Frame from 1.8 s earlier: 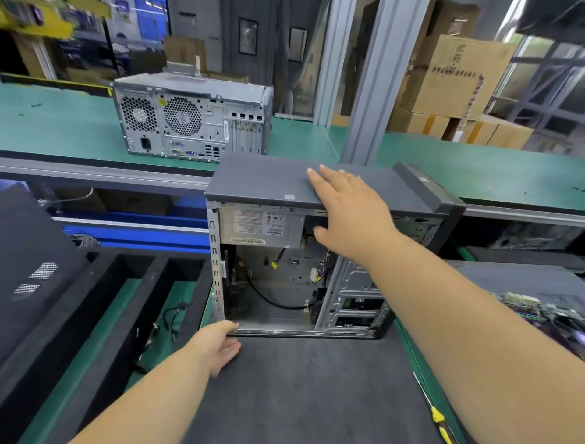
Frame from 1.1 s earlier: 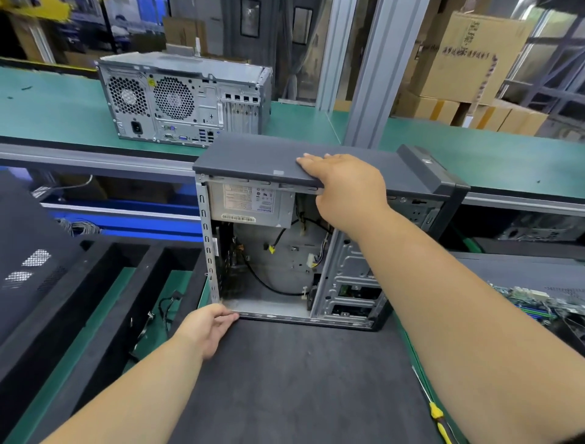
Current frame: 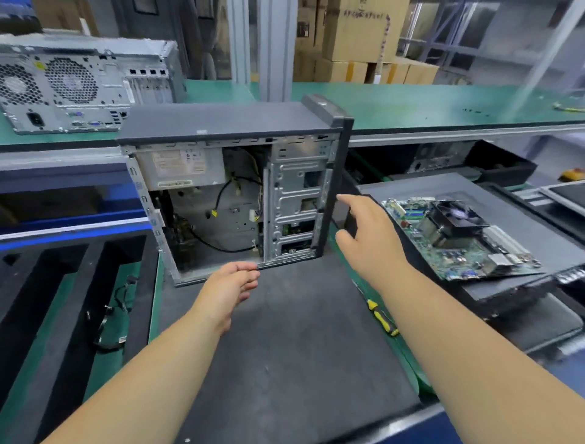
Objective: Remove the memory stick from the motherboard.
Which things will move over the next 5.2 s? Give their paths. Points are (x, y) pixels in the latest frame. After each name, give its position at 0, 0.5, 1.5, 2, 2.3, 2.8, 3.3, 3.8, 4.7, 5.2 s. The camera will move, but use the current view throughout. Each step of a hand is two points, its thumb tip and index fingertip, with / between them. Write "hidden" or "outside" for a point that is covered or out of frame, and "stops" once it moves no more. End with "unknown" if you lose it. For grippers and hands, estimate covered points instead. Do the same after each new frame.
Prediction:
green motherboard with heatsink fan: (457, 238) (457, 238) (462, 238) (382, 276) (280, 328) (250, 353) (254, 351) (255, 351) (272, 330) (271, 326)
left hand: (255, 273)/(256, 266) (379, 254)/(374, 245) (410, 257)/(409, 248) (320, 302)/(330, 293) (213, 359)/(225, 349) (191, 385)/(190, 373) (187, 373)/(179, 381) (193, 366)/(189, 370) (223, 375)/(217, 375) (220, 391)/(234, 369)
right hand: (343, 230)/(339, 196) (497, 217)/(483, 209) (507, 239)/(532, 242) (436, 271)/(470, 276) (338, 320)/(367, 324) (296, 345)/(317, 347) (297, 341)/(314, 335) (291, 326)/(306, 312) (305, 310)/(321, 298) (302, 303)/(320, 292)

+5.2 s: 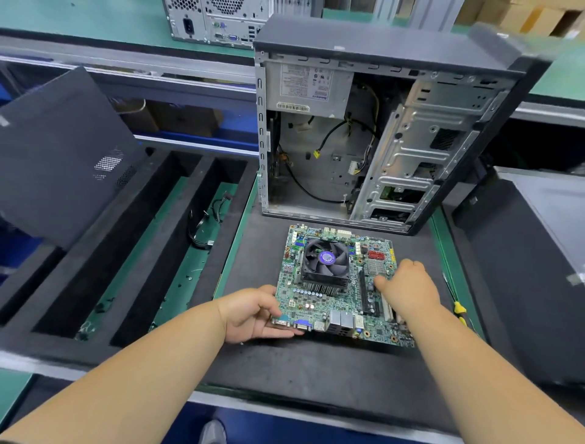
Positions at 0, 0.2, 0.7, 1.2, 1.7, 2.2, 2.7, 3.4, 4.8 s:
green motherboard with heatsink fan: (340, 284) (338, 281) (340, 255) (343, 233) (346, 219) (344, 224) (326, 279) (325, 292) (322, 294)
left hand: (279, 319)/(295, 306) (278, 306)/(283, 303) (278, 242)/(294, 250) (266, 204)/(298, 237) (270, 208)/(283, 233) (285, 221)/(299, 222) (270, 270)/(270, 269) (259, 250)/(254, 260) (281, 232)/(275, 247)
right hand: (378, 275)/(402, 272) (378, 272)/(399, 272) (378, 247)/(396, 262) (386, 243)/(402, 247) (386, 235)/(400, 234) (386, 238)/(401, 239) (369, 271)/(390, 280) (365, 273)/(383, 278) (353, 251)/(350, 260)

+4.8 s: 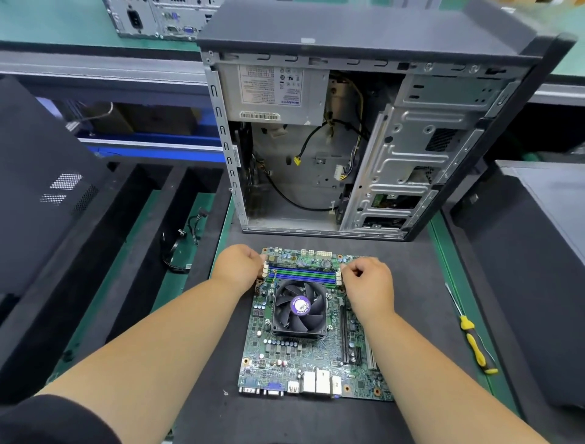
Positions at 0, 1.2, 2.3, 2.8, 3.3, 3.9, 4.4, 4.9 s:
green memory stick: (303, 270) (253, 254) (213, 237) stops
left hand: (263, 253)/(258, 271) (221, 247)/(237, 251) (195, 253)/(201, 253) (250, 258)/(253, 259) (262, 265)/(262, 263) (253, 267)/(259, 269) (262, 285)/(264, 277) (257, 287)/(259, 281)
right hand: (345, 267)/(343, 279) (272, 237)/(268, 241) (310, 243)/(306, 240) (338, 263)/(332, 264) (335, 274)/(341, 279) (347, 271)/(344, 270) (383, 281)/(376, 280) (380, 294)/(372, 293)

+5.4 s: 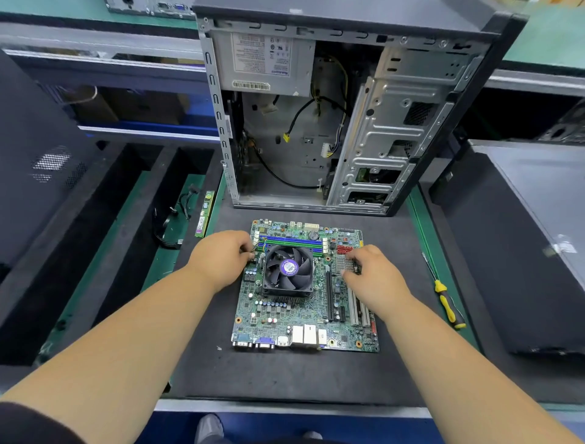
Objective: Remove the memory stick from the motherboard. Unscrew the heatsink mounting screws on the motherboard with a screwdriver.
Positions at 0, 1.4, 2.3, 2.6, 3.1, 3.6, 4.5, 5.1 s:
yellow and black screwdriver: (442, 292) (442, 292) (442, 292) (435, 286) (423, 275) (410, 264) (340, 232) (341, 228)
left hand: (251, 250)/(247, 254) (249, 245)/(243, 249) (259, 229)/(262, 231) (255, 233)/(279, 219) (253, 235)/(268, 236) (336, 275)/(324, 243) (332, 278)/(315, 255) (331, 278)/(315, 255)
right hand: (342, 268)/(347, 253) (349, 273)/(346, 258) (348, 267)/(344, 255) (408, 267)/(405, 252) (445, 293)/(447, 279) (415, 265)/(420, 254) (340, 224)/(346, 214) (341, 219)/(347, 207)

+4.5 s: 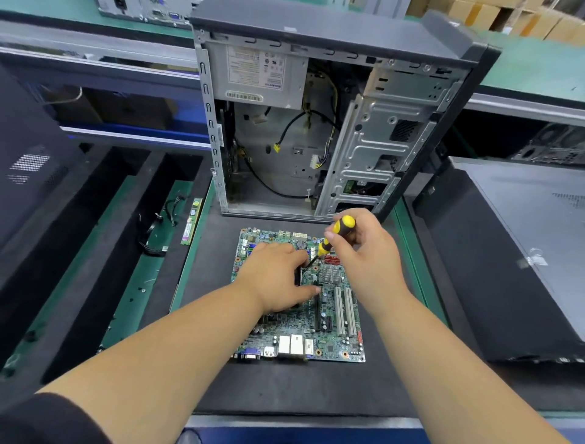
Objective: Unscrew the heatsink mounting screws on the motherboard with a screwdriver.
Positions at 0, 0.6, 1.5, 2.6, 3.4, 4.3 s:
yellow and black screwdriver: (329, 242) (330, 237) (325, 241) (313, 241) (308, 243) (326, 271)
left hand: (320, 288)/(303, 265) (318, 288)/(303, 265) (322, 288)/(305, 260) (306, 301)/(301, 249) (304, 305)/(291, 263) (305, 307)/(292, 263)
right hand: (328, 234)/(335, 225) (330, 229)/(335, 218) (320, 234)/(331, 227) (319, 239)/(323, 239) (321, 241)/(334, 242) (332, 270)/(357, 268)

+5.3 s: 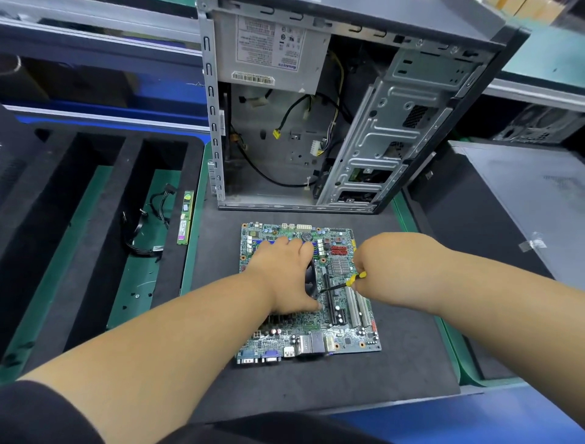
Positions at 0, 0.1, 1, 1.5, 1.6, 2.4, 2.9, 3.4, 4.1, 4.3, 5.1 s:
yellow and black screwdriver: (352, 280) (350, 278) (340, 281) (353, 273) (343, 279) (351, 274) (354, 272) (346, 273) (332, 287) (347, 277) (346, 270)
left hand: (320, 304)/(302, 261) (320, 303)/(302, 260) (323, 299)/(311, 252) (323, 300)/(310, 254) (322, 299)/(309, 254) (322, 299)/(311, 251) (324, 299)/(311, 253) (324, 300)/(313, 252) (322, 302)/(310, 258) stops
right hand: (352, 270)/(376, 274) (353, 267)/(376, 268) (365, 270)/(366, 274) (347, 271)/(365, 280) (347, 271)/(374, 277) (354, 274)/(370, 287) (342, 269)/(366, 275) (356, 261)/(333, 257) (379, 269)/(370, 279) (350, 270)/(360, 266) (346, 264)/(368, 263)

